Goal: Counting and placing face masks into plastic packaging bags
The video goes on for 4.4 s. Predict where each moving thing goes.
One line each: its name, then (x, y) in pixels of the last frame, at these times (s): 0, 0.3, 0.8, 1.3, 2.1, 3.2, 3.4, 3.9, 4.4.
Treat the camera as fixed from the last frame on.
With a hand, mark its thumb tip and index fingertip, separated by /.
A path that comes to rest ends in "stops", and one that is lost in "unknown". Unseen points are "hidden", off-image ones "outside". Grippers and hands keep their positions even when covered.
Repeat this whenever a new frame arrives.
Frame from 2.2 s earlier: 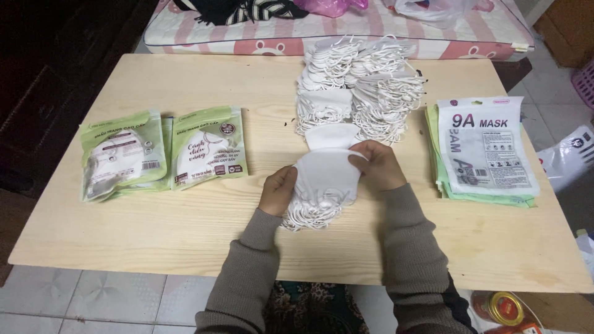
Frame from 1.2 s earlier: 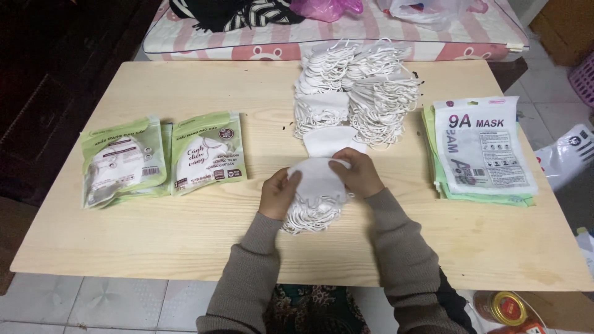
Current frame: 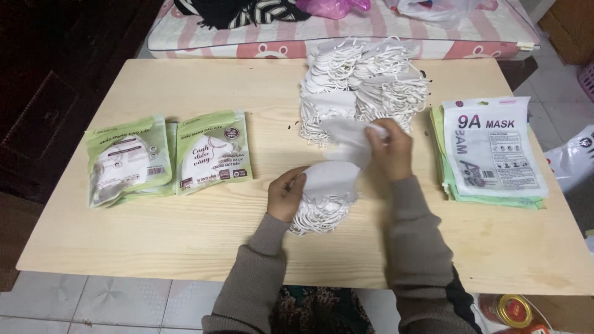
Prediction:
large stack of white face masks: (324, 195) (318, 203) (320, 200) (318, 203) (324, 193) (324, 200) (323, 200) (318, 211) (313, 217)
small bundle of white face masks: hidden hidden hidden hidden hidden hidden hidden (318, 169) (235, 177)
white face mask: (351, 137) (349, 166) (328, 179) hidden hidden hidden hidden hidden hidden
white face mask: hidden hidden hidden (346, 167) (330, 178) hidden hidden hidden hidden
white face mask: hidden hidden hidden hidden (349, 150) (336, 185) (334, 185) hidden hidden
left hand: (303, 175)/(308, 166) (299, 177)/(295, 160) (290, 171)/(288, 156) (298, 175)/(300, 164) (304, 176)/(305, 171) (302, 175)/(307, 163) (301, 174)/(308, 166) (281, 172)/(283, 165) (266, 170)/(262, 163)
right hand: (368, 130)/(371, 124) (368, 144)/(375, 126) (348, 161)/(345, 149) (361, 149)/(361, 144) (358, 163)/(372, 145) (346, 166)/(340, 157) (344, 165)/(336, 161) (354, 147)/(348, 142) (311, 209)/(309, 173)

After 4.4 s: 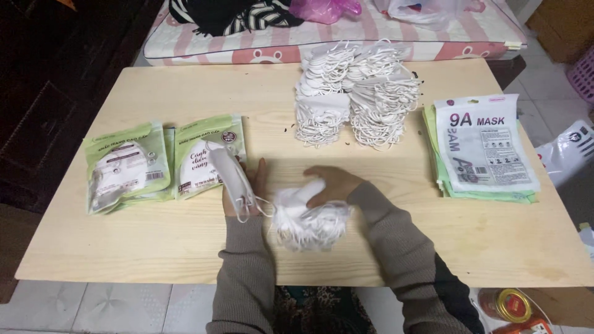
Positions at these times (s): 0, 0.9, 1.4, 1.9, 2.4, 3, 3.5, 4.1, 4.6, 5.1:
large stack of white face masks: (309, 215) (339, 152) stops
small bundle of white face masks: (232, 179) (302, 187) (307, 199) (316, 208) (315, 205) (316, 207) (319, 205) stops
white face mask: hidden hidden hidden (340, 174) (367, 162) (319, 202) hidden hidden hidden hidden
white face mask: hidden hidden hidden hidden hidden hidden hidden (350, 170) (320, 198) hidden
left hand: (262, 171)/(258, 165) (278, 172)/(281, 166) (287, 183)/(293, 176) (299, 188)/(305, 179) (296, 186)/(302, 179) (297, 183)/(308, 177) stops
right hand: (308, 208)/(305, 173) (334, 180)/(347, 149) (338, 174)/(347, 152) (342, 171)/(349, 157) (381, 154)/(391, 147) (319, 190)/(321, 181) (347, 170)/(351, 156) (366, 158)/(369, 157) (331, 189)/(334, 182) (334, 173)/(338, 169)

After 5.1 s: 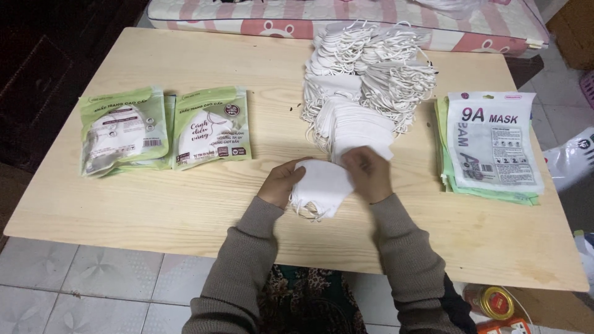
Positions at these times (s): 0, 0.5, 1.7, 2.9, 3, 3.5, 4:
white face mask: hidden (354, 157) (324, 182) hidden hidden hidden hidden
right hand: (340, 157)/(344, 154) (362, 156)/(370, 150) (347, 155)/(349, 149) (344, 168)/(346, 166) (341, 168)/(344, 167) (358, 153)/(365, 151) (372, 149)/(382, 146)

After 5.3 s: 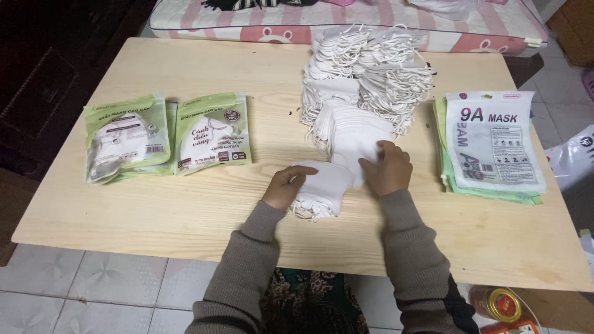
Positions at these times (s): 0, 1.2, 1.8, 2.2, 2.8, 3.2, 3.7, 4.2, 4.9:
small bundle of white face masks: (320, 187) (321, 188) (320, 188) (322, 187) (321, 188) (322, 189) (322, 185) (311, 183) (321, 170)
white face mask: hidden (359, 142) (367, 140) (327, 177) hidden hidden hidden hidden hidden
white face mask: hidden hidden hidden hidden (358, 142) (361, 144) (326, 177) hidden hidden
left hand: (305, 174)/(315, 168) (309, 172)/(312, 170) (309, 172)/(311, 170) (300, 159)/(312, 167) (305, 168)/(309, 168) (306, 169)/(311, 170) (301, 159)/(310, 164) (296, 166)/(290, 148) (276, 163)/(288, 140)
right hand: (363, 160)/(379, 145) (370, 152)/(385, 132) (395, 138)/(399, 139) (349, 163)/(350, 162) (367, 147)/(386, 126) (379, 144)/(385, 142) (348, 166)/(348, 161) (336, 184)/(319, 166) (321, 186)/(324, 169)

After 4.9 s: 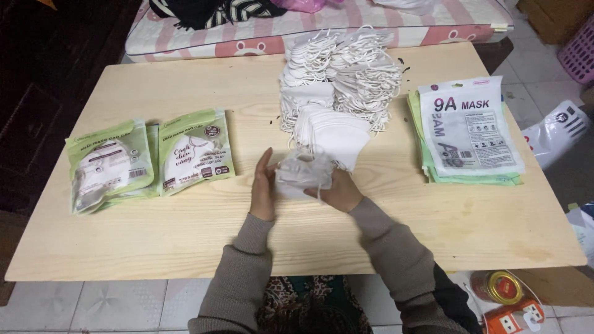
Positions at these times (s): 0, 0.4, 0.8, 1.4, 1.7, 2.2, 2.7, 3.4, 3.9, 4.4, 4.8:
small bundle of white face masks: (303, 176) (307, 178) (310, 175) (302, 182) (303, 184) (293, 186) (291, 196) (295, 199) stops
left hand: (257, 175)/(269, 149) (272, 177)/(273, 150) (253, 164)/(266, 154) (290, 183)/(288, 166) (292, 182)/(287, 164) (269, 157)/(274, 158) (269, 161)/(279, 164) stops
right hand: (305, 192)/(307, 175) (303, 193)/(305, 173) (306, 192)/(305, 172) (331, 168)/(332, 147) (309, 183)/(313, 169) (288, 204)/(290, 183) (301, 197)/(298, 180) (302, 193)/(301, 187) (302, 196)/(302, 186) (309, 185)/(301, 176) (300, 198)/(296, 178)

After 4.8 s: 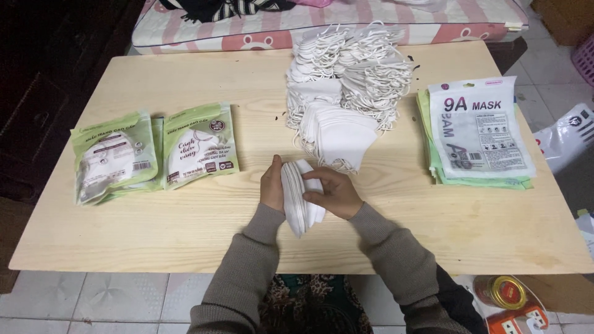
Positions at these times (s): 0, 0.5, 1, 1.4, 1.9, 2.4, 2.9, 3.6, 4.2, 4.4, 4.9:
small bundle of white face masks: (299, 196) (301, 196) (302, 195) (303, 195) (303, 195) (303, 195) (303, 195) (303, 195) (303, 194) (304, 195) (314, 166)
left hand: (275, 157)/(286, 161) (277, 156)/(288, 162) (279, 156)/(289, 160) (281, 158)/(291, 161) (279, 156)/(290, 161) (279, 156)/(291, 162) (281, 158)/(289, 160) (279, 157)/(286, 159) (280, 157)/(287, 159) (279, 159)/(287, 164) (301, 164)/(291, 154)
right hand: (303, 196)/(300, 175) (305, 190)/(301, 174) (311, 184)/(305, 162) (310, 187)/(304, 172) (305, 196)/(303, 181) (311, 185)/(303, 178) (309, 190)/(307, 179) (305, 193)/(303, 174) (304, 192)/(301, 175) (307, 188)/(306, 159) (328, 168)/(337, 150)

